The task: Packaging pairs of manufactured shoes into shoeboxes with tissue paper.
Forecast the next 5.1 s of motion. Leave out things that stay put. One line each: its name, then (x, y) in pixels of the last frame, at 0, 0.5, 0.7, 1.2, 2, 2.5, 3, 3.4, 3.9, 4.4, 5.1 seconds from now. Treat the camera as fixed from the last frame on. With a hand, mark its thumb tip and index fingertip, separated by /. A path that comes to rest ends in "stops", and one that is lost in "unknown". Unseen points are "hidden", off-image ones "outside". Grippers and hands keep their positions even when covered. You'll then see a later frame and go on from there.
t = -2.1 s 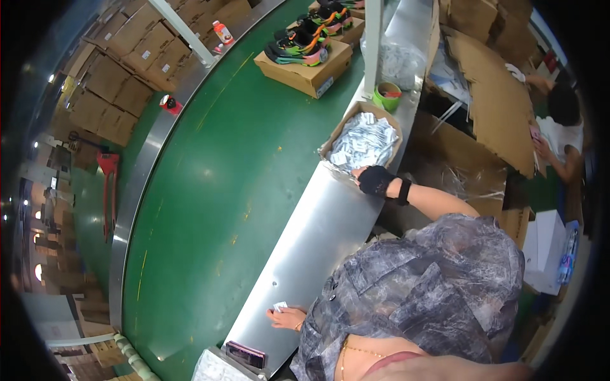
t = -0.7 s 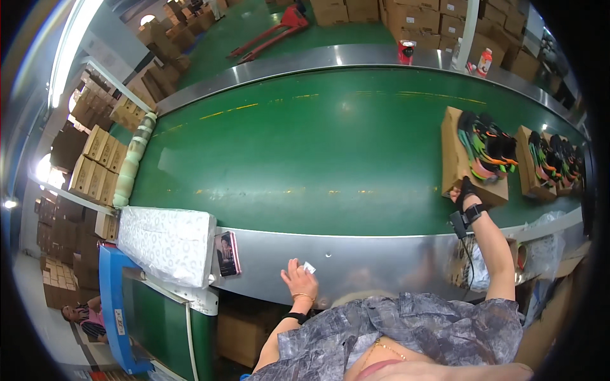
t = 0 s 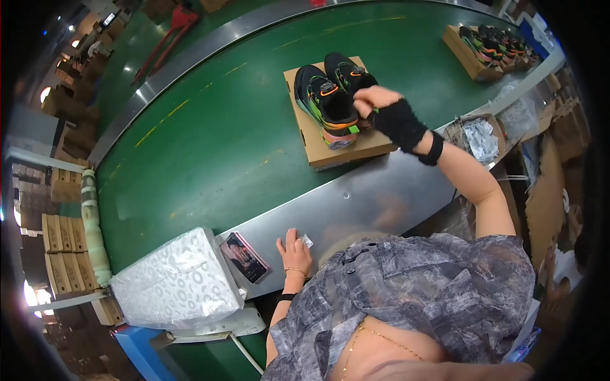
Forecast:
brown cardboard shoebox: (339, 122) (339, 122) (339, 122) (339, 122) (321, 114) (280, 142) (268, 148) (277, 149) (284, 143) (272, 146) (272, 146)
black, green and orange sneaker: (324, 103) (330, 110) (349, 126) (416, 161) (417, 169) stops
black, green and orange sneaker: (351, 81) (351, 78) (361, 87) (437, 149) stops
small white desiccant packet: (306, 241) (305, 238) (305, 239) (304, 240) (271, 211) (288, 185) stops
patterned white tissue sheet: hidden hidden hidden hidden hidden hidden (176, 284) (175, 282) (157, 260) (272, 128) (346, 108)
right hand: (356, 109)/(357, 102) (358, 105)/(361, 103) (386, 116)/(384, 111) (443, 170)/(444, 165) (325, 163)/(317, 138) (396, 126)/(386, 128) (319, 175)/(310, 162) (322, 178)/(313, 177) (320, 193)/(302, 176) (347, 114)/(348, 110) (459, 137)/(462, 135)

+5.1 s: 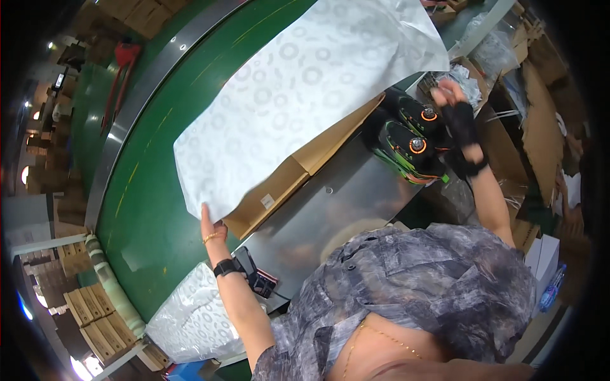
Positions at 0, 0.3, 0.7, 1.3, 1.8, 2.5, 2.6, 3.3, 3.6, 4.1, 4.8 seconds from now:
black, green and orange sneaker: (410, 152) (400, 142) (345, 177) (296, 59) hidden hidden hidden hidden hidden hidden hidden
black, green and orange sneaker: (419, 114) (419, 114) (419, 114) (419, 114) (419, 114) (413, 118) (411, 115) (335, 183) (274, 226) (227, 253) (197, 197)
patterned white tissue sheet: (305, 95) (296, 103) (252, 118) (266, 125) (266, 111) (214, 158) (239, 153) (254, 142) (254, 142) (197, 183) (248, 138)
left hand: (203, 203)/(211, 204) (232, 197)/(235, 193) (231, 213)/(227, 212) (230, 228)/(220, 229) (253, 195)/(235, 187) (284, 167)/(273, 156) (289, 167)/(267, 148) (313, 235)/(271, 193) (307, 264)/(274, 243) (283, 279)/(263, 266) (220, 215)/(239, 204)
right hand: (434, 97)/(437, 92) (416, 179)/(424, 173) (412, 181)/(403, 177) (348, 80)/(335, 56) (254, 183)/(255, 182) (428, 144)/(438, 134) (419, 144)/(424, 140) (371, 185)/(367, 178) (298, 237)/(286, 236) (250, 196)/(218, 169) (282, 124)/(278, 123)

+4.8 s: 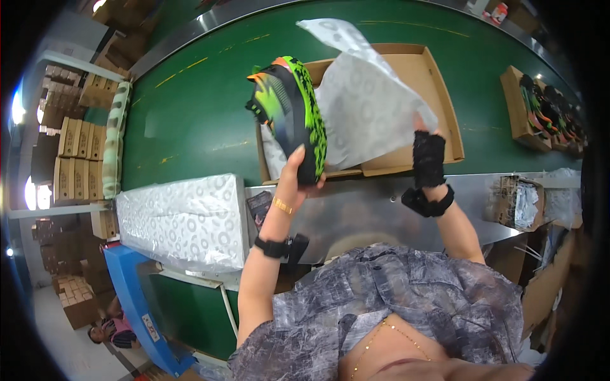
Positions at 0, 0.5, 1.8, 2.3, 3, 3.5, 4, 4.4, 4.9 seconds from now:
brown cardboard shoebox: (315, 122) (325, 123) (217, 148) hidden hidden hidden hidden hidden hidden
patterned white tissue sheet: (362, 105) (328, 121) hidden hidden hidden hidden hidden hidden hidden
left hand: (301, 149)/(320, 152) (358, 147)/(365, 145) (268, 168)/(276, 160) (304, 219)/(285, 199) (333, 222)/(315, 203) (329, 223)/(311, 202) (337, 229)/(316, 208) (327, 214)/(312, 200) (323, 222)/(308, 208)
right hand: (414, 121)/(410, 117) (399, 171)/(395, 165) (389, 166)/(389, 142) (449, 206)/(460, 197) (449, 204)/(458, 196) (447, 196)/(454, 188) (425, 225)/(436, 216) (426, 226)/(436, 217) (453, 181)/(458, 176)

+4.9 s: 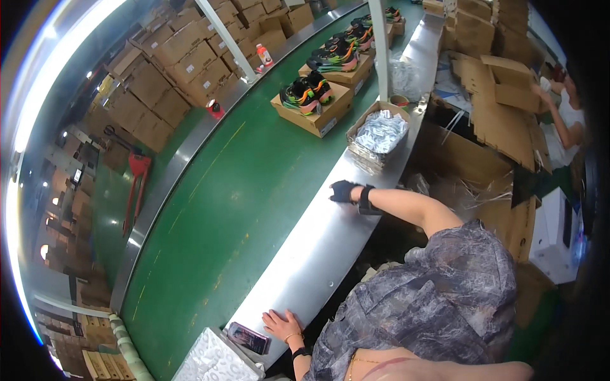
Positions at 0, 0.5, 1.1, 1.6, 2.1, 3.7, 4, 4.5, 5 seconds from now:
brown cardboard shoebox: (313, 110) (316, 109) (290, 164) (249, 216) (249, 216) (237, 223) (245, 242) stops
black, green and orange sneaker: (299, 100) (303, 103) (273, 168) (235, 217) (236, 216) (333, 199) stops
black, green and orange sneaker: (315, 89) (319, 90) (292, 152) (247, 195) (247, 193) (344, 176) stops
left hand: (287, 312)/(270, 312) (290, 309)/(271, 316) (293, 311)/(275, 316) (296, 315)/(277, 314) (298, 313)/(278, 311) (231, 226)/(226, 233) (238, 280)/(236, 276) (228, 297)/(229, 296) (218, 319)/(218, 321)
right hand: (329, 199)/(332, 191) (320, 130)/(325, 133) (297, 203)/(300, 207) (261, 219)/(251, 203) (258, 235)/(257, 219) (266, 226)/(261, 197) (338, 151)/(335, 151) (374, 151)/(378, 149) (299, 161)/(303, 163)

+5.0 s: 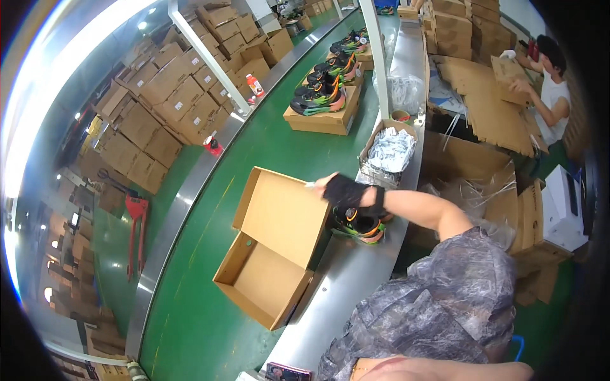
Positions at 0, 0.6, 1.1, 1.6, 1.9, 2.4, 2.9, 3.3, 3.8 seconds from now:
black, green and orange sneaker: (358, 225) (358, 225) (358, 225) (358, 225) (358, 225) (358, 225) (348, 222) (349, 245) (253, 275)
small white desiccant packet: (311, 185) (259, 289) (259, 289) (259, 289) (259, 289) hidden hidden hidden hidden
patterned white tissue sheet: hidden hidden (227, 371) (245, 280) (257, 230) (274, 236) (265, 240) (264, 238) (256, 262)
left hand: (248, 362)/(248, 364) (240, 372)/(239, 373) (227, 374)/(218, 372) (275, 309)/(243, 305) (259, 321)/(249, 320) (229, 324)/(241, 326) (259, 333)/(257, 331) (276, 329)/(275, 328) (261, 334)/(263, 338)
right hand: (316, 193)/(318, 194) (298, 295)/(298, 294) (286, 346)/(254, 330) (268, 212)/(260, 199) (303, 155)/(304, 145) (342, 149)/(330, 140) (368, 235)/(372, 226) (360, 230)/(372, 232) (266, 282)/(266, 279)

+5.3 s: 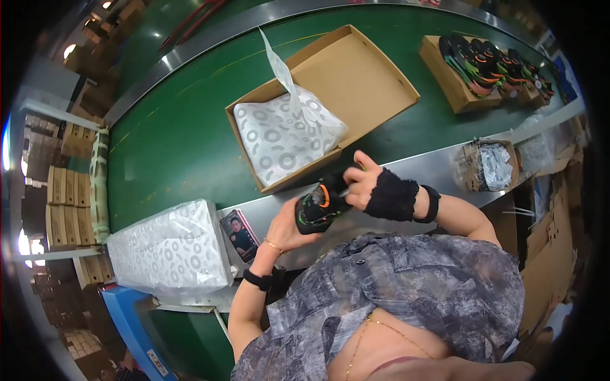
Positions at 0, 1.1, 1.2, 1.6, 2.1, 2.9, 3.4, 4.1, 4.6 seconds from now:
brown cardboard shoebox: (284, 136) (284, 136) (284, 136) (274, 129) (278, 128) (329, 169) (278, 220) (172, 345) (172, 345)
black, green and orange sneaker: (324, 202) (301, 151) (301, 149) hidden hidden hidden hidden hidden hidden
left hand: (319, 236)/(302, 198) (301, 141)/(315, 152) (295, 149)/(308, 154) (226, 187)/(240, 184) (248, 168)/(262, 165) (302, 210)/(301, 204) (260, 276)/(268, 265) (305, 249)/(284, 234) (316, 230)/(299, 210)
right hand: (356, 200)/(358, 196) (339, 175)/(337, 165) (346, 170)/(345, 164) (317, 154)/(306, 135) (321, 149)/(301, 135) (378, 201)/(361, 189) (374, 217)/(356, 206) (412, 184)/(419, 171) (413, 186)/(419, 173)

